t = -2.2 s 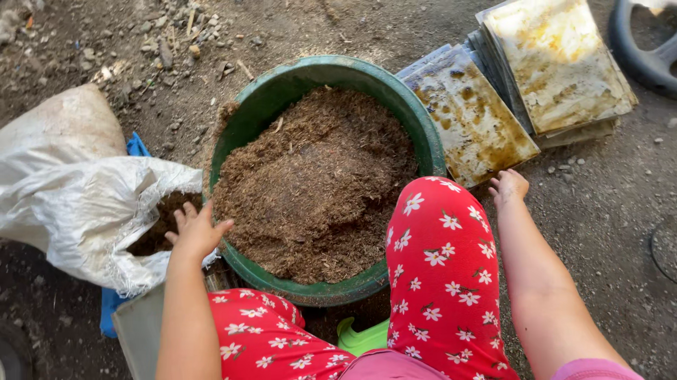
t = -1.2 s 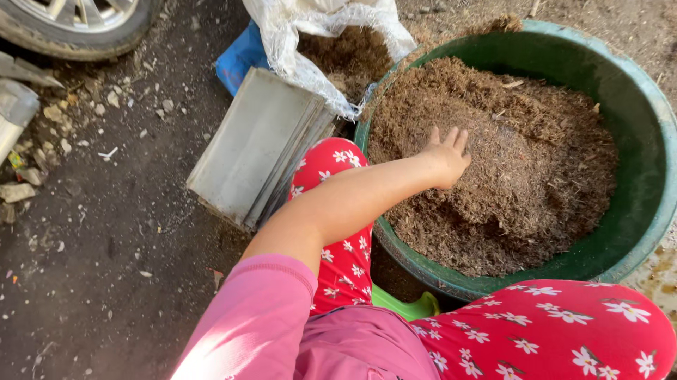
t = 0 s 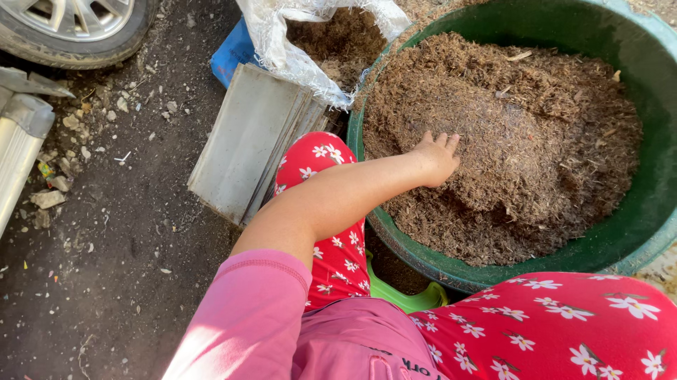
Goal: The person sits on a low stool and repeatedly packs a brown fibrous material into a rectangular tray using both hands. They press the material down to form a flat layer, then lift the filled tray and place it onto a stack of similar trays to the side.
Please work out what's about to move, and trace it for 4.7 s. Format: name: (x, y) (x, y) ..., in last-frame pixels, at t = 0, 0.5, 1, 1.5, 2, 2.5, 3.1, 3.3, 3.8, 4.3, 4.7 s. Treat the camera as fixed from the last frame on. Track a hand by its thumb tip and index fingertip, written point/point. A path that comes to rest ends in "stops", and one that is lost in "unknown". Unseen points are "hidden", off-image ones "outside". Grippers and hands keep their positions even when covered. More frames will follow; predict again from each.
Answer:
stained rectangular metal tray: (664, 270) (664, 270) (664, 270) outside outside outside (462, 116) (464, 120) (462, 124) (463, 128) (468, 134)
left hand: (428, 168)/(459, 157) (426, 168)/(457, 156) (416, 179)/(438, 153) (419, 170)/(440, 144) (426, 117)/(437, 83) (408, 83)/(406, 49) (413, 88)/(419, 51) (411, 89)/(416, 55) (394, 89)/(397, 65) (370, 121)/(376, 112) (387, 134)/(382, 124)

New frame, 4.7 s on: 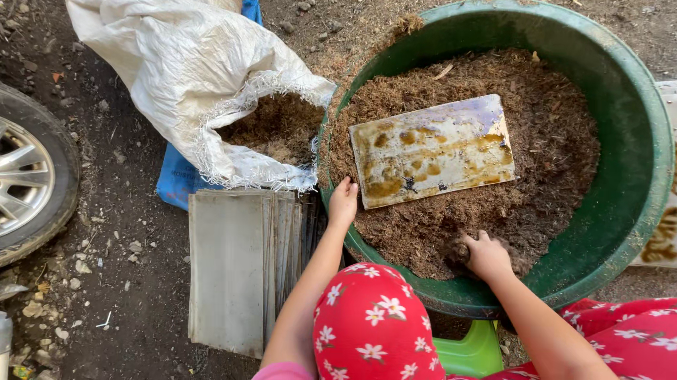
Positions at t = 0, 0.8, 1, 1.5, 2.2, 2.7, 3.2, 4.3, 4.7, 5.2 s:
stained rectangular metal tray: (433, 151) (441, 154) (435, 161) (436, 156) (443, 162) (440, 165) (452, 166) (456, 161) (467, 169) (466, 169)
handful of brown fibrous material: (461, 251) (424, 179) (509, 171) (378, 177) (364, 164) (542, 146) (529, 209) (414, 197) (396, 178) (395, 187)
left hand: (358, 181)/(348, 172) (375, 217)/(356, 204) (375, 221)/(355, 208) (372, 219)/(353, 203) (372, 220)/(354, 207) (375, 219)/(354, 209) (380, 205)/(359, 194) (386, 209)/(382, 201) (387, 218)/(385, 215) (384, 223)/(382, 215)
right hand: (464, 263)/(464, 235) (408, 189)/(404, 178) (479, 163)/(479, 148) (372, 183)/(361, 168) (352, 170)/(346, 146) (524, 134)/(533, 113) (538, 190)/(540, 179) (411, 220)/(419, 185) (384, 194)/(375, 179) (385, 190)/(373, 172)

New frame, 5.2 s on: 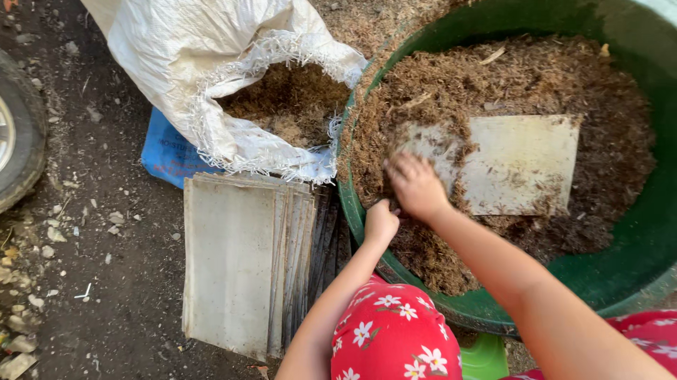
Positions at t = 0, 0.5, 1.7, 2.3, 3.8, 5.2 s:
stained rectangular metal tray: (489, 165) (480, 165) (455, 166) (467, 165) (456, 158) (448, 165)
handful of brown fibrous material: (410, 177) (412, 116) (553, 198) (536, 219) (539, 166) (551, 133)
left hand: (392, 213)/(390, 203) (390, 210)/(383, 200) (375, 208)/(361, 197) (385, 194)/(375, 182) (384, 209)/(364, 198) (385, 212)/(365, 200)
right hand: (400, 180)/(388, 159) (393, 135)/(390, 111) (546, 183)/(562, 170) (512, 216)/(516, 212) (511, 156)/(528, 133) (514, 119)/(538, 102)

